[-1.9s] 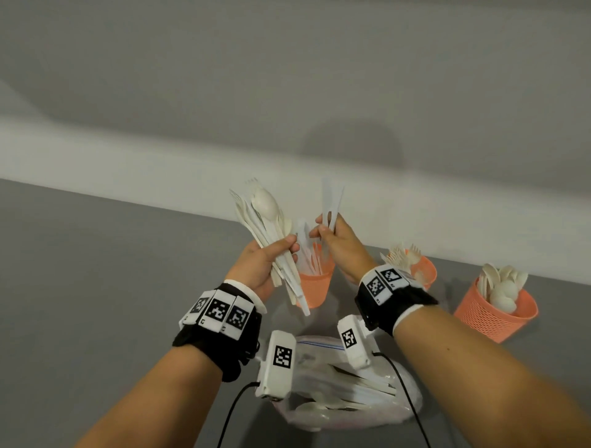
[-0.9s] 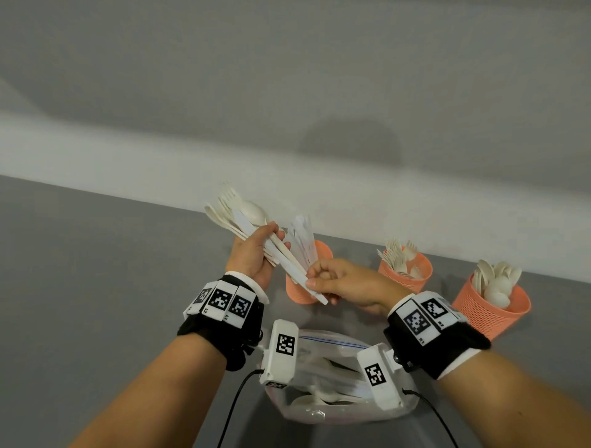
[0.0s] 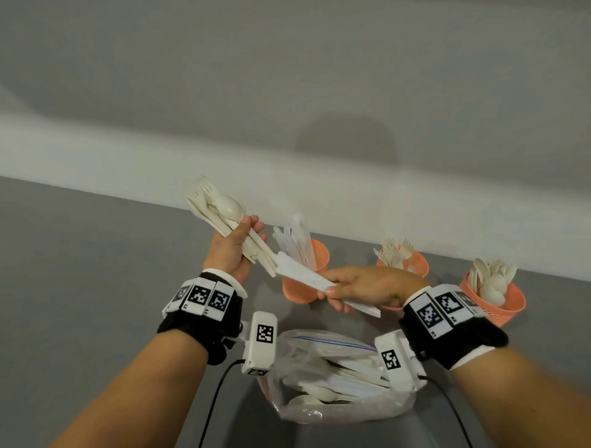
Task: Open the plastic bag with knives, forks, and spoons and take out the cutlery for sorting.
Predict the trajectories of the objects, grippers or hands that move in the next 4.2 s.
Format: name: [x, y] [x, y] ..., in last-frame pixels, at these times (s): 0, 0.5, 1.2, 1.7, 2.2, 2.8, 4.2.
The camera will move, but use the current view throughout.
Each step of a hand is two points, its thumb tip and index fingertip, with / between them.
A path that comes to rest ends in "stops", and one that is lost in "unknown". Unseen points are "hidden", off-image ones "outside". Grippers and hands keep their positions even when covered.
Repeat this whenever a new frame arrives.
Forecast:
bunch of white plastic cutlery: [231, 224] [273, 235] [292, 236] [305, 251] [315, 270] [311, 275] [338, 258]
white plastic knife: [325, 285] [312, 240] hidden hidden hidden hidden hidden
few white plastic forks: hidden hidden [302, 223] [313, 239] [381, 238] [375, 280] [460, 210]
left hand: [249, 217]/[251, 216] [291, 239]/[300, 239] [309, 244]/[323, 232] [326, 266]/[333, 242] [348, 281]/[345, 265] [328, 278]/[349, 291] [358, 251]/[367, 250]
right hand: [322, 291]/[317, 298] [313, 233]/[309, 240] [310, 228]/[315, 221] [309, 240]/[316, 239] [362, 232]/[362, 239] [331, 270]/[334, 262] [445, 202]/[440, 201]

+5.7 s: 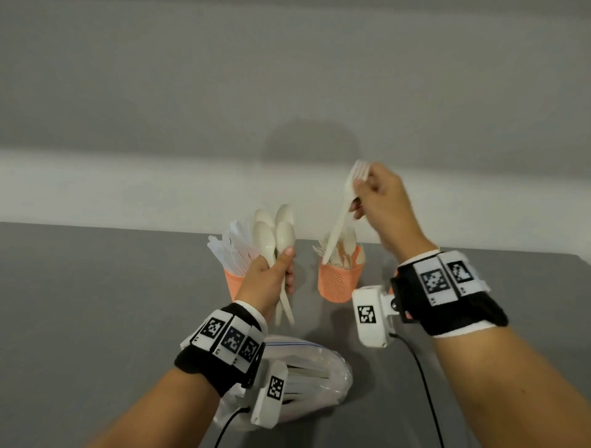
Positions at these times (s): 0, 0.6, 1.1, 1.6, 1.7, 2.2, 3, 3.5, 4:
clear zip plastic bag: [294, 379] [294, 379] [294, 379] [294, 379] [294, 379] [294, 379] [268, 382] [273, 375] [264, 377]
bunch of white plastic cutlery: [275, 254] [276, 260] [360, 261] [397, 259] [402, 259] [419, 258] hidden hidden hidden
white plastic fork: [344, 211] [337, 252] hidden hidden hidden hidden hidden hidden hidden
left hand: [292, 247]/[297, 261] [306, 260]/[289, 272] [375, 344]/[363, 313] unknown
right hand: [355, 183]/[349, 183] [343, 234]/[342, 222] [335, 260]/[328, 284] unknown

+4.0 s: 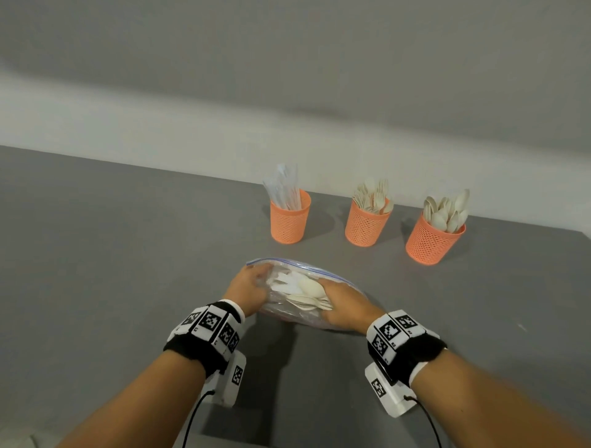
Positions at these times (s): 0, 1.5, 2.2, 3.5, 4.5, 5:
clear zip plastic bag: [300, 294] [322, 283] stops
bunch of white plastic spoons and forks: [303, 291] [365, 227] [297, 223] [260, 189] [274, 190] [296, 196]
small bunch of white plastic forks: hidden hidden hidden hidden [313, 167] [325, 195]
left hand: [265, 289]/[276, 263] [318, 247]/[301, 248] [314, 208]/[322, 205] [275, 191]/[283, 184] [293, 186]/[298, 198] [302, 197]/[319, 190]
right hand: [312, 310]/[307, 282] [349, 234]/[351, 228] [312, 224]/[302, 222] [302, 169]/[297, 170] [297, 165]/[300, 170] [309, 211]/[310, 216]

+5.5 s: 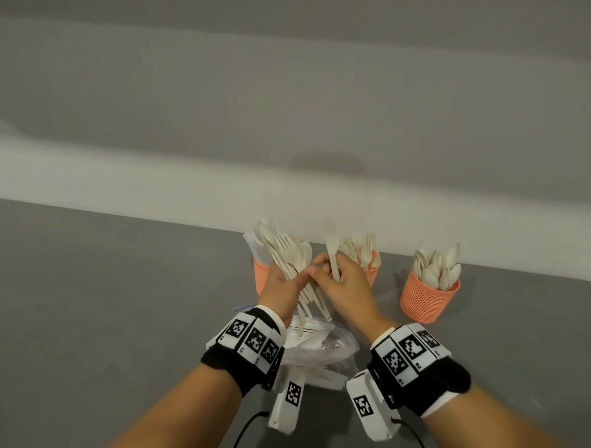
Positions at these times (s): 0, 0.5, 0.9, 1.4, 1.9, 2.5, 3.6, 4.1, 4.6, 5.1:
bunch of white plastic spoons and forks: [291, 266] [301, 261] [294, 259] [286, 259] [282, 256] [260, 255] [246, 247] [276, 245] [306, 262] [309, 258]
small bunch of white plastic forks: [333, 257] [331, 261] [321, 235] [301, 245] [293, 256] [288, 245] [291, 232] [306, 212] [341, 250] [413, 213]
left hand: [312, 266]/[302, 249] [325, 276]/[316, 254] [314, 276]/[301, 254] [304, 282]/[298, 254] [295, 283]/[275, 241] [282, 271]/[250, 231] [259, 251]/[259, 239] [297, 257]/[289, 234] [318, 256]/[325, 245] [321, 258]/[324, 247]
right hand: [309, 266]/[313, 262] [315, 258]/[311, 257] [311, 246]/[305, 233] [291, 261]/[287, 257] [278, 266]/[277, 261] [270, 244]/[267, 250] [285, 242]/[285, 242] [275, 229]/[286, 221] [315, 248]/[311, 248] [402, 206]/[392, 210]

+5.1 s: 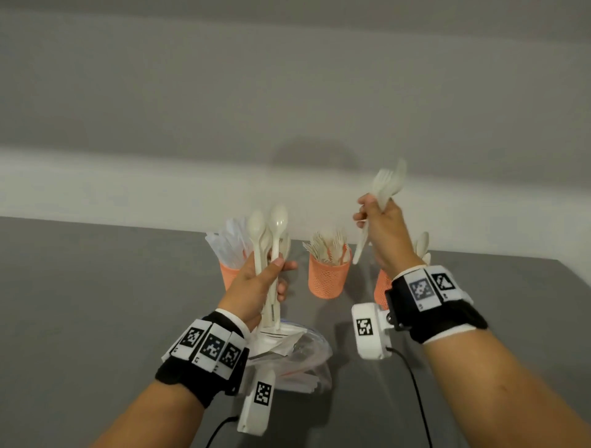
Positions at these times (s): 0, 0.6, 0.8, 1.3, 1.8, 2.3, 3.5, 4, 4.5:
clear zip plastic bag: [288, 357] [288, 357] [288, 357] [288, 357] [288, 357] [288, 357] [288, 357] [288, 357] [259, 359]
bunch of white plastic spoons and forks: [270, 259] [270, 254] [274, 253] [272, 247] [360, 248] [501, 239] [419, 261] stops
small bunch of white plastic forks: [379, 205] [346, 236] [341, 239] [328, 247] stops
left hand: [282, 258]/[285, 246] [288, 256]/[292, 249] [286, 250]/[299, 246] [288, 255]/[286, 252] [347, 293]/[344, 242] [409, 295]/[388, 264] [424, 283]/[382, 236] [270, 312]/[263, 319] [226, 372]/[230, 326]
right hand: [365, 198]/[354, 203] [336, 220]/[343, 211] [339, 223]/[335, 230] [320, 216]/[315, 222] [333, 247]/[319, 243] [478, 231]/[479, 232] [444, 230]/[439, 218] [294, 310]/[285, 312] [266, 382]/[264, 355]

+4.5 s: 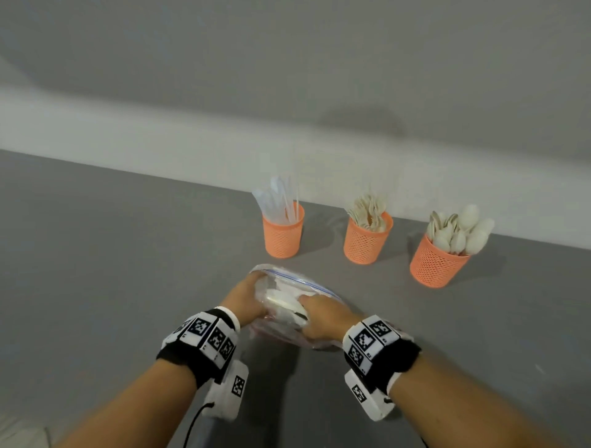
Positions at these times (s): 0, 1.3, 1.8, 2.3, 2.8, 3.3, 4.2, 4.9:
clear zip plastic bag: [294, 307] [304, 300] [310, 330] stops
bunch of white plastic knives: [288, 304] [324, 282] [349, 247] [311, 245] [305, 230] [309, 220] [293, 192] [279, 202]
pair of white plastic forks: hidden hidden hidden [325, 236] [304, 221] [294, 215] [238, 197] [308, 206]
left hand: [264, 313]/[269, 275] [272, 278]/[284, 257] [307, 251]/[306, 243] [326, 245]/[328, 247] [313, 217]/[329, 222] [317, 238]/[324, 230] [246, 201]/[246, 184] [321, 222]/[325, 226]
right hand: [299, 327]/[298, 304] [306, 285]/[300, 291] [352, 210]/[347, 225] [349, 217]/[349, 224] [326, 256]/[311, 247] [300, 228]/[296, 226] [296, 192]/[296, 197] [299, 199]/[297, 205]

